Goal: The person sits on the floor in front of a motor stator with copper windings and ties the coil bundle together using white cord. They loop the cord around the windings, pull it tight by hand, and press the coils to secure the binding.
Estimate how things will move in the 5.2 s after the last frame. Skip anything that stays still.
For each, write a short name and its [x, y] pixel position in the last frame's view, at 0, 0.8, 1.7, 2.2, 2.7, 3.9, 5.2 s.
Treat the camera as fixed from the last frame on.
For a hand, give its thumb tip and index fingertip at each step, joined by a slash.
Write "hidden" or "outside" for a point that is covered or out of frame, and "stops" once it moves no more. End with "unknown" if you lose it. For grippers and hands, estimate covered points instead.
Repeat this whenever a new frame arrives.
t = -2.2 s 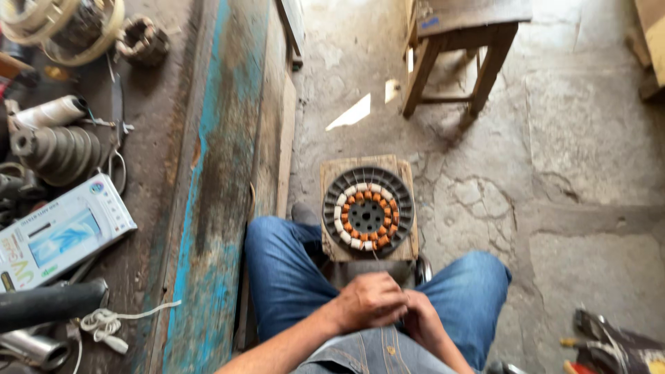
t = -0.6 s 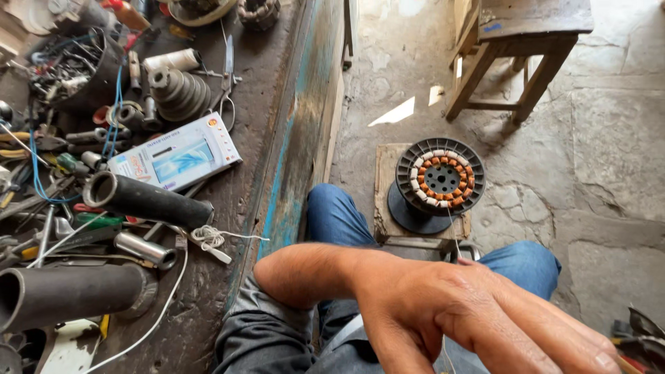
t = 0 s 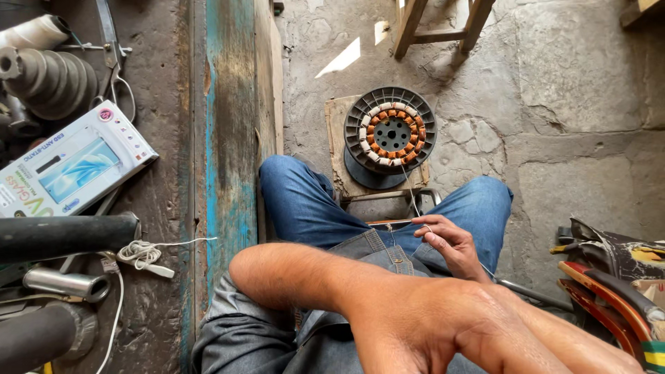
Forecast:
white binding cord: [414, 203] [414, 203] [412, 183] [435, 203] [426, 204] [420, 196] [402, 227]
left hand: [434, 265]/[435, 220] [474, 332]/[549, 282] [466, 248]/[470, 201] [370, 186]/[379, 195] [416, 218]/[421, 207] [369, 190]/[361, 169] [409, 209]/[416, 204]
right hand: [427, 237]/[419, 237] [427, 235]/[419, 235] [430, 236]/[424, 228] [501, 230]/[495, 226] [433, 218]/[431, 210] [481, 219]/[480, 210] [421, 212]/[406, 195]

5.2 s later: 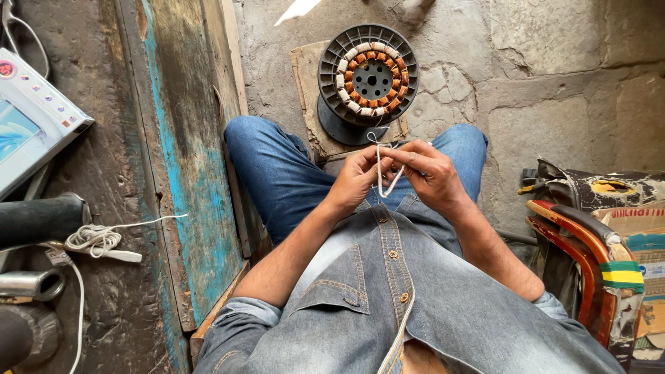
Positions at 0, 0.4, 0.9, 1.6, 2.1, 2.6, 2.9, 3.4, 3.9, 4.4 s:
white binding cord: [384, 182] [390, 162] [393, 160] [418, 150] [407, 153] [419, 119] [398, 114] [394, 112] stops
left hand: [390, 162]/[397, 156] [387, 160]/[389, 151] [385, 151]/[389, 156] [382, 155]/[377, 155] [396, 161]/[394, 139] [372, 160]/[372, 154] [355, 156]/[352, 150] [357, 152]/[354, 152] stops
right hand: [403, 164]/[388, 148] [399, 159]/[394, 148] [398, 153]/[394, 144] [400, 152]/[403, 145] [407, 157]/[403, 147] [411, 93]/[410, 87] [402, 98]/[400, 94] [400, 93]/[396, 89] [388, 95]/[384, 84] [385, 100]/[380, 92]

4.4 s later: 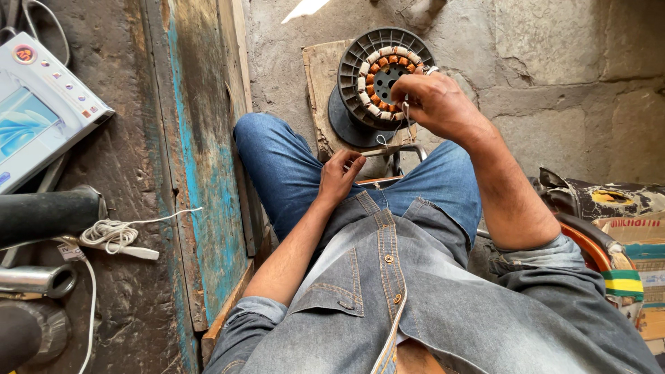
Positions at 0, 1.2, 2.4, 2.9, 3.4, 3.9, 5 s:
white binding cord: [405, 116] [414, 119] [378, 127] [387, 134] [379, 122] [385, 130] [387, 126]
left hand: [365, 158]/[360, 158] [365, 161]/[359, 159] [367, 163]/[360, 161] [366, 165]/[359, 162] [358, 122]/[349, 111] [383, 108]/[379, 101] [394, 106]/[388, 101]
right hand: [398, 104]/[394, 95] [392, 140]/[393, 137] [393, 138]/[396, 129] [393, 153]/[398, 151] [392, 141]/[394, 134] [390, 128]/[391, 125] [391, 128]/[396, 131]

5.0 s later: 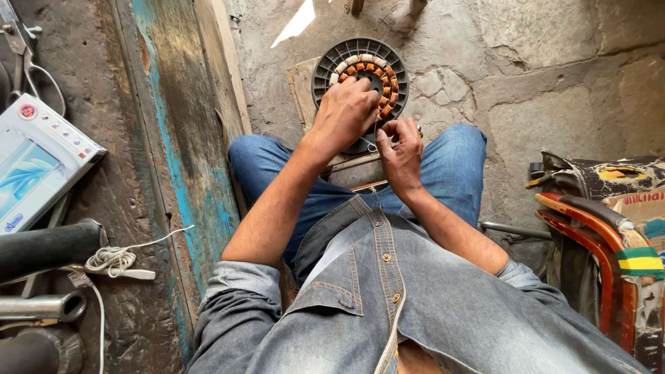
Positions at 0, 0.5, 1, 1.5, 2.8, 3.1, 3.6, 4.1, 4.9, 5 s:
left hand: [377, 110]/[371, 106] [377, 92]/[376, 88] [373, 98]/[368, 95] [373, 107]/[367, 102] [370, 110]/[365, 109] [365, 109]/[359, 108] [364, 111]/[364, 107] [368, 107]/[360, 106] [372, 100]/[371, 97] [373, 101]/[371, 99]
right hand: [379, 132]/[384, 134] [380, 132]/[383, 138] [379, 136]/[383, 138] [377, 139]/[383, 139] [382, 139]/[390, 147] [373, 138]/[382, 146] [374, 131]/[377, 134] [368, 134]/[375, 136] [372, 134]/[379, 128] [374, 133]/[379, 130]

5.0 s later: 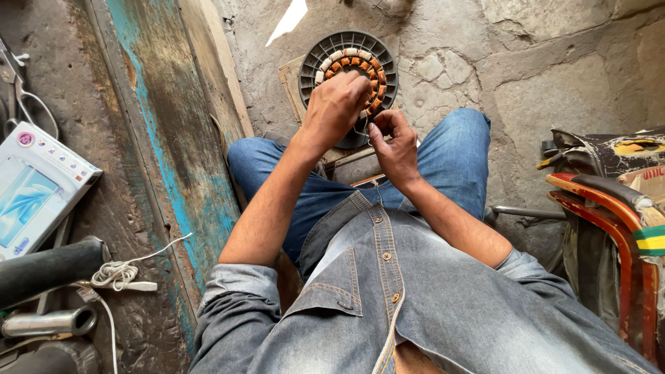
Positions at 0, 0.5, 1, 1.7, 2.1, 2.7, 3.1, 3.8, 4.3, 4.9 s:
left hand: [367, 94]/[364, 91] [361, 108]/[362, 99] [358, 103]/[354, 103] [368, 107]/[364, 104] [367, 106]/[362, 103] [366, 106]/[363, 103] [364, 105]/[363, 100] [363, 106]/[362, 97] [364, 110]/[362, 104] [364, 122]/[367, 98]
right hand: [371, 126]/[376, 122] [368, 123]/[373, 122] [368, 127]/[370, 123] [371, 129]/[370, 125] [367, 127]/[371, 120] [368, 134]/[376, 122] [376, 129]/[379, 121] [367, 134]/[365, 130] stops

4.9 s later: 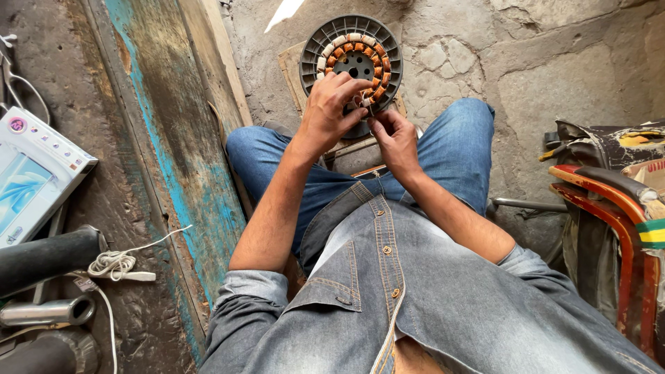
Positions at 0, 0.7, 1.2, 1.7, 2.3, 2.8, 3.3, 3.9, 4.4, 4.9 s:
white binding cord: [367, 107] [372, 108] [380, 113] [375, 127] [391, 106] [369, 118] [373, 109] [367, 107] [360, 115] [366, 110]
left hand: [366, 111]/[370, 86] [371, 111]/[370, 91] [371, 109]/[368, 96] [369, 108]/[368, 95] [368, 109]/[368, 96] [372, 112]/[369, 96] [367, 109]/[369, 92] [363, 111]/[369, 90] [362, 84]/[358, 87] [360, 81]/[356, 84]
right hand: [370, 118]/[372, 121] [375, 121]/[378, 113] [387, 129]/[387, 131] [388, 139]/[385, 132] [409, 110]/[410, 111] [357, 150]/[358, 146] [379, 116]/[381, 115] [376, 112]/[373, 114] [371, 110]/[375, 118] [379, 109]/[386, 119]

